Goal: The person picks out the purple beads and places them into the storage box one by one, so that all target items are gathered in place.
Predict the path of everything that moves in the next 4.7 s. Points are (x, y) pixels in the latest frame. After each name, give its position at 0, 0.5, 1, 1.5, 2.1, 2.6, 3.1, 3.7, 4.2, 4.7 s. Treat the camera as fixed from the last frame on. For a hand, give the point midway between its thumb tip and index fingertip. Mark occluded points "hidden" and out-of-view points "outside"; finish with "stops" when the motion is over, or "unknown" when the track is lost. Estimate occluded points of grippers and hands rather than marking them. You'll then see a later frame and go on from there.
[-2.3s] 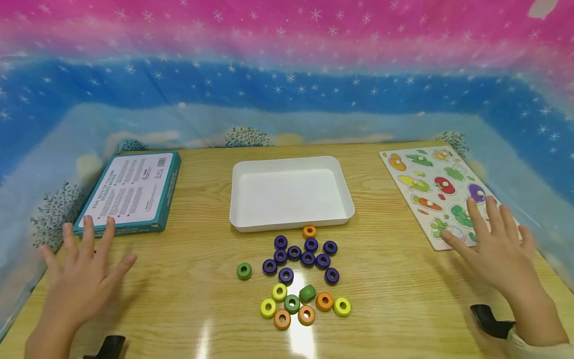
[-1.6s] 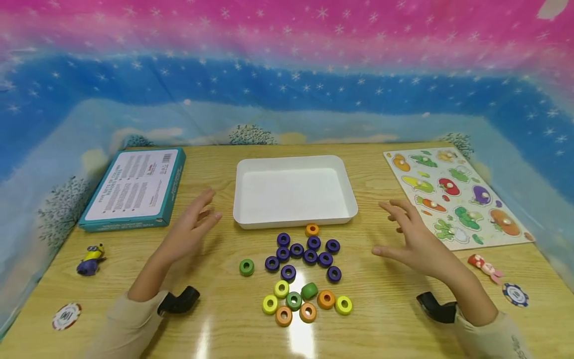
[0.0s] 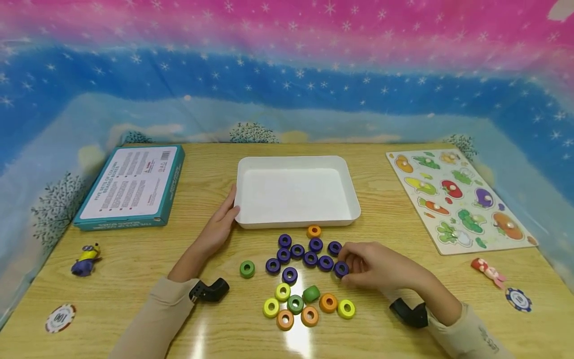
purple ring bead: (341, 269) (332, 213) (303, 212) (290, 211) (261, 220) stops
purple ring bead: (335, 248) (335, 248) (335, 248) (335, 248) (335, 248) (335, 248) (335, 248) (330, 250) (332, 243) (311, 209)
right hand: (343, 271) (336, 217) (309, 213) (299, 213) (287, 214) (318, 206) (342, 238) (333, 251) (335, 244) (313, 211)

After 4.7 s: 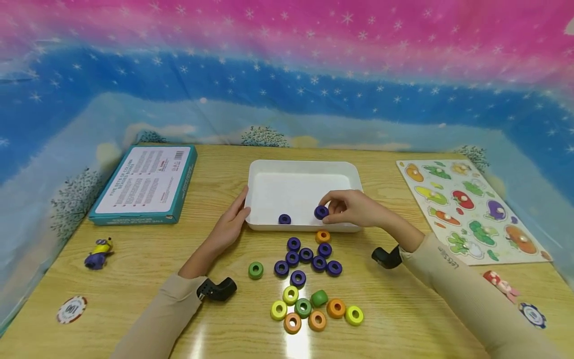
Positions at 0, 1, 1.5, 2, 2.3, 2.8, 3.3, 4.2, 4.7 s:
purple ring bead: (321, 212) (290, 220) stops
purple ring bead: (334, 268) (334, 268) (334, 268) (334, 268) (333, 267) (334, 268) (328, 210) (302, 218) (298, 218)
right hand: (324, 215) (297, 219) (313, 214) (340, 253) (339, 268) (337, 270) (332, 214) (307, 220) (311, 215)

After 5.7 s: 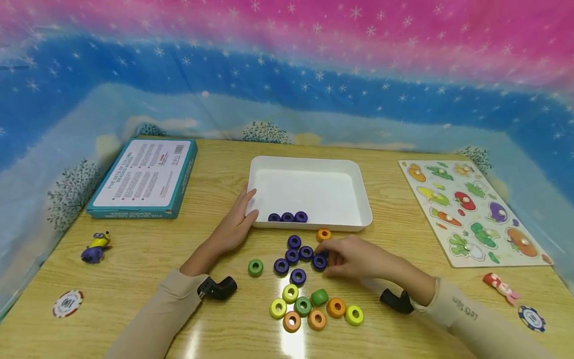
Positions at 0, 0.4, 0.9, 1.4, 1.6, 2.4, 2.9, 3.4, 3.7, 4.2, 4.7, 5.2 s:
purple ring bead: (319, 262) (321, 269) (327, 216) (320, 215) (316, 216) (308, 216) stops
purple ring bead: (325, 249) (325, 249) (325, 249) (325, 249) (325, 249) (325, 249) (325, 249) (324, 248) (320, 257) (327, 240) (329, 210) (322, 215)
right hand: (321, 264) (324, 271) (330, 220) (323, 216) (320, 217) (323, 212) (338, 242) (327, 251) (323, 259) (330, 241) (330, 212) (324, 216)

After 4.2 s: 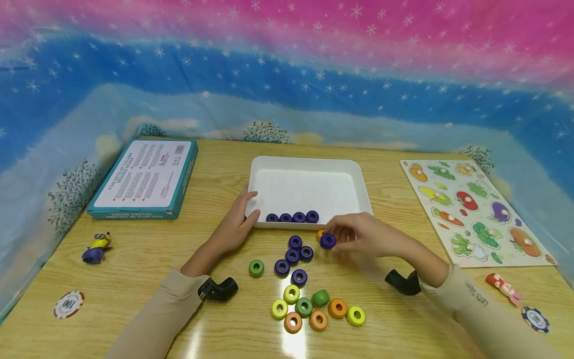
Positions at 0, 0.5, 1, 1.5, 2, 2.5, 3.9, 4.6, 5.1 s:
purple ring bead: (328, 240) (330, 210) (323, 215) (321, 218) (315, 219) stops
purple ring bead: (306, 253) (306, 253) (306, 253) (306, 253) (306, 253) (306, 253) (336, 211) (330, 218) (327, 218)
right hand: (331, 241) (331, 212) (325, 216) (326, 219) (327, 216) (323, 239) (340, 215) (334, 218) (333, 219)

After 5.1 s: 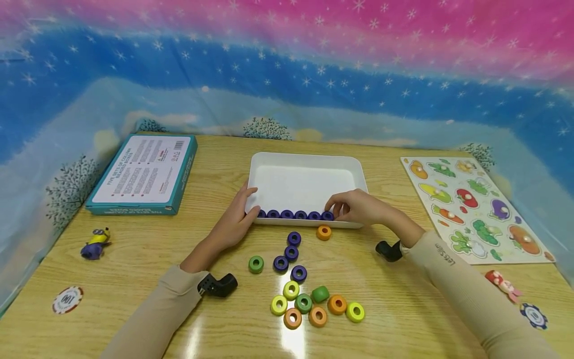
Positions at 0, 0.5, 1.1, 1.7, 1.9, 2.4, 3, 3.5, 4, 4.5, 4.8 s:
purple ring bead: (299, 273) (299, 273) (299, 273) (307, 270) (320, 253) (346, 210) (344, 213) stops
right hand: (333, 216) (330, 215) (305, 270) (310, 271) (323, 254) (349, 213) (346, 214) (346, 215) (343, 207) (312, 237) (302, 240)

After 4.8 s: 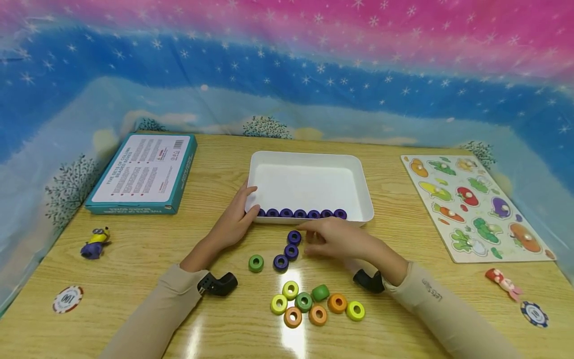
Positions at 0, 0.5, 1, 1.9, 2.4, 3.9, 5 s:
purple ring bead: (294, 237) (301, 243) (318, 251) (357, 207) (353, 212) stops
purple ring bead: (291, 251) (291, 251) (291, 251) (291, 251) (291, 251) (293, 261) (329, 197)
right hand: (302, 239) (301, 246) (320, 253) (359, 210) (354, 213) (296, 261) (331, 200)

